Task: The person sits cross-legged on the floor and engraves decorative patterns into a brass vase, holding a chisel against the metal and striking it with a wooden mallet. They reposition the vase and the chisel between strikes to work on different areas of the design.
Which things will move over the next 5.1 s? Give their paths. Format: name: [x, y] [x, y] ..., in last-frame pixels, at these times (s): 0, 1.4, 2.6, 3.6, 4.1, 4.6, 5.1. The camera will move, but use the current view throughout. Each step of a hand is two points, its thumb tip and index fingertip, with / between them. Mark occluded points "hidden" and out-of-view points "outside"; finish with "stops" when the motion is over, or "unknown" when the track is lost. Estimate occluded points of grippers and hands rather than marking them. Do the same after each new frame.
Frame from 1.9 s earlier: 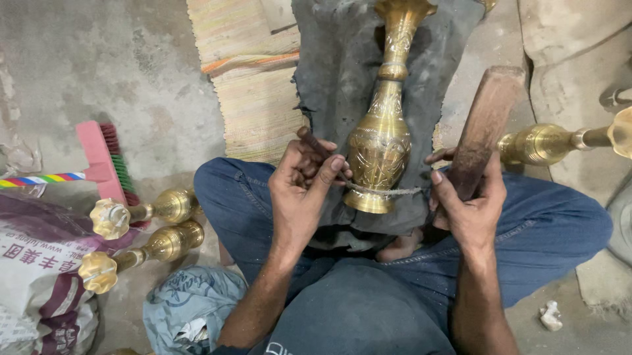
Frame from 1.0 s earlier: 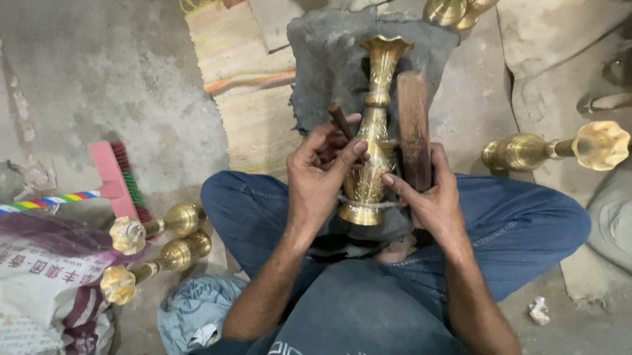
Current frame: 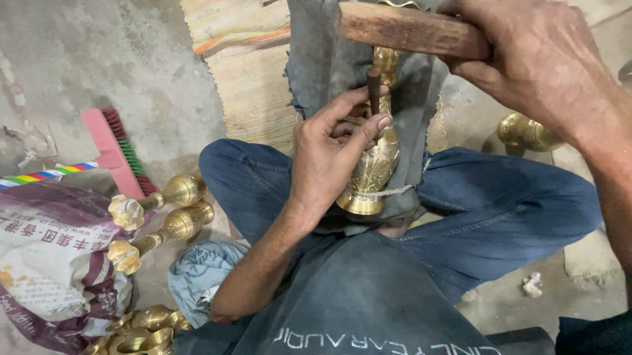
wooden block mallet: [420, 32] [449, 39] [488, 37] [437, 57] [480, 29] [437, 54] [477, 36]
left hand: [384, 123]/[377, 91] [385, 129]/[379, 96] [383, 126]/[379, 91] [386, 123]/[380, 106] [388, 123]/[385, 93] [386, 125]/[382, 103] [385, 122]/[387, 93]
right hand: [455, 66]/[450, 16] [463, 69]/[468, 37] [473, 66]/[481, 60] [476, 71]/[491, 56] [476, 56]/[485, 42] [477, 73]/[486, 48] [464, 69]/[479, 48]

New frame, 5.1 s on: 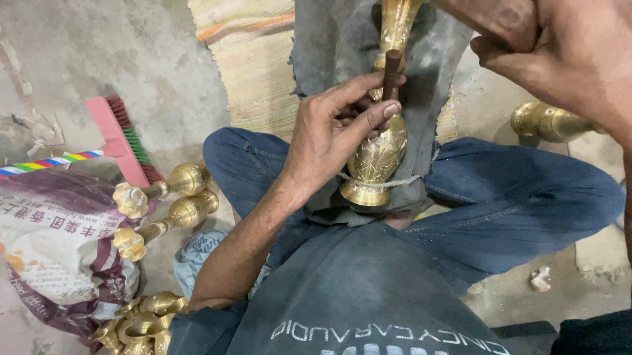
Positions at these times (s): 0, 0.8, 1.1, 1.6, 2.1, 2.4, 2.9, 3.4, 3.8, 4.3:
dark metal chisel: [389, 85] [387, 81] [385, 80] [353, 79] [370, 99] [368, 95] [371, 94] [376, 93] stops
wooden block mallet: [494, 18] [479, 19] [451, 26] [514, 14] [414, 32] [475, 2] [424, 14] [427, 28] [426, 35] [491, 13]
left hand: [393, 110]/[396, 79] [390, 110]/[390, 79] [391, 108]/[391, 85] [370, 96]/[365, 71] [385, 117]/[368, 100] [381, 114]/[365, 90] [384, 112]/[367, 92] [386, 114]/[373, 84] stops
right hand: [477, 54]/[495, 31] [471, 61]/[477, 30] [494, 59]/[498, 25] [476, 41]/[501, 31] [476, 44]/[487, 18] [468, 28]/[471, 16] [485, 37]/[494, 22] [468, 32]/[476, 8] [476, 43]/[477, 22] [481, 51]/[463, 29]

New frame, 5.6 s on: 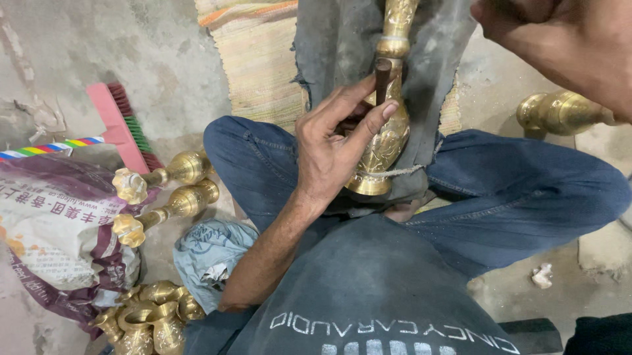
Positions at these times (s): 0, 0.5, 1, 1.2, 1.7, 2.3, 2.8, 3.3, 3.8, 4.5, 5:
engraved brass vase: [389, 92] [389, 92] [389, 92] [389, 92] [389, 92] [387, 84] [380, 78] stops
dark metal chisel: [381, 89] [373, 101] [388, 92] [391, 91] [335, 85] [358, 88] [349, 81] [385, 91] [391, 101] [383, 92] [386, 100]
wooden block mallet: [528, 8] [469, 25] [578, 35] [526, 30] [489, 61] [421, 68] [415, 70] [456, 73] [519, 55] [499, 57] [460, 69]
left hand: [389, 112]/[381, 77] [379, 119]/[374, 93] [391, 114]/[391, 79] [391, 113]/[388, 78] [353, 95]/[346, 80] [371, 106]/[364, 74] [363, 97]/[355, 64] [382, 112]/[381, 82] [389, 122]/[390, 87] [387, 113]/[384, 80] [388, 115]/[382, 95]
right hand: [476, 45]/[473, 15] [492, 52]/[509, 17] [513, 46]/[530, 50] [514, 54]/[522, 36] [482, 82]/[510, 71] [395, 127]/[429, 51] [385, 131]/[417, 61] [481, 95]/[493, 61] [518, 80]/[533, 50] [523, 86]/[540, 57] [524, 82]/[531, 62]

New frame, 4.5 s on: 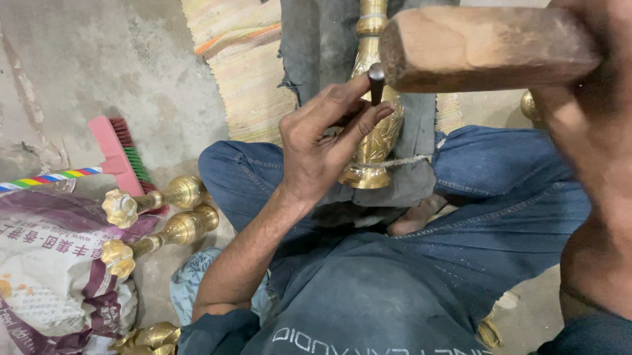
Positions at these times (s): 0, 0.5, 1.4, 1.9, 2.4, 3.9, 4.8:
wooden block mallet: [491, 49] [453, 60] [460, 56] [453, 49] [507, 33] [455, 41] [453, 35]
left hand: [383, 113]/[376, 78] [385, 116]/[376, 95] [383, 112]/[373, 78] [387, 115]/[376, 85] [384, 115]/[377, 77] [380, 113]/[371, 81] [384, 112]/[381, 72]
right hand: [522, 75]/[534, 42] [522, 66]/[525, 39] [511, 70]/[532, 36] [517, 61]/[540, 17] [510, 62]/[515, 39] [507, 68]/[518, 27] [496, 62]/[510, 30]

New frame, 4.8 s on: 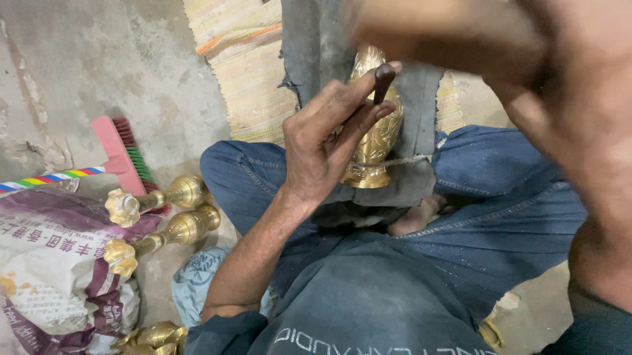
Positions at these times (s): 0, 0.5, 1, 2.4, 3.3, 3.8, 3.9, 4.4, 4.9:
engraved brass vase: [369, 71] [371, 77] [367, 85] [370, 79] stops
dark metal chisel: [381, 89] [297, 41] [308, 25] [400, 136] [395, 142] [392, 145] hidden hidden hidden
wooden block mallet: [454, 35] [419, 34] [386, 49] [445, 76] [453, 140] [496, 142] [446, 138] [468, 133] [462, 129]
left hand: [385, 112]/[381, 72] [316, 49]/[302, 16] [311, 24]/[304, 0] [397, 155]/[401, 125] [369, 163]/[372, 142] [375, 165]/[382, 133] [373, 164]/[379, 137] [380, 162]/[385, 135] [382, 160]/[385, 136]
right hand: [497, 62]/[511, 29] [394, 101]/[414, 44] [365, 119]/[403, 44] [465, 95]/[477, 54] [519, 124]/[525, 110] [499, 124]/[527, 103] [512, 125]/[524, 105] [512, 124]/[523, 100] [518, 103]/[530, 86]

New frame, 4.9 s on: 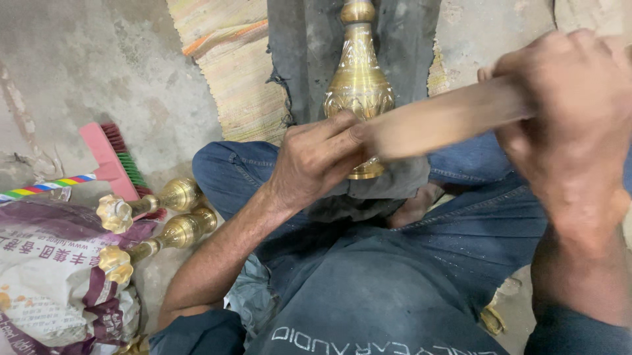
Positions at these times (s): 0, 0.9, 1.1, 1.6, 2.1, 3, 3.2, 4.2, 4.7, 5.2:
dark metal chisel: hidden hidden hidden [405, 134] [399, 131] [386, 124] [389, 120] [397, 117] [401, 115] hidden
wooden block mallet: [454, 116] [451, 118] [450, 119] [552, 105] [453, 114] [584, 68] [501, 83] [459, 87] [515, 76] [459, 94]
left hand: [375, 153]/[378, 128] [379, 150]/[389, 128] [382, 148]/[395, 127] [388, 154]/[401, 122] [386, 150]/[395, 127] [386, 146]/[387, 113] [386, 143]/[388, 112] [391, 142]/[390, 122] [391, 139]/[399, 101] [392, 143]/[401, 119]
right hand: [509, 88]/[520, 70] [496, 93]/[506, 84] [497, 96]/[514, 86] [502, 106]/[519, 101] [512, 102]/[523, 99] [504, 84]/[524, 59] [516, 85]/[530, 56] [524, 87]/[526, 57] [523, 80]/[540, 61] [517, 82]/[533, 66]

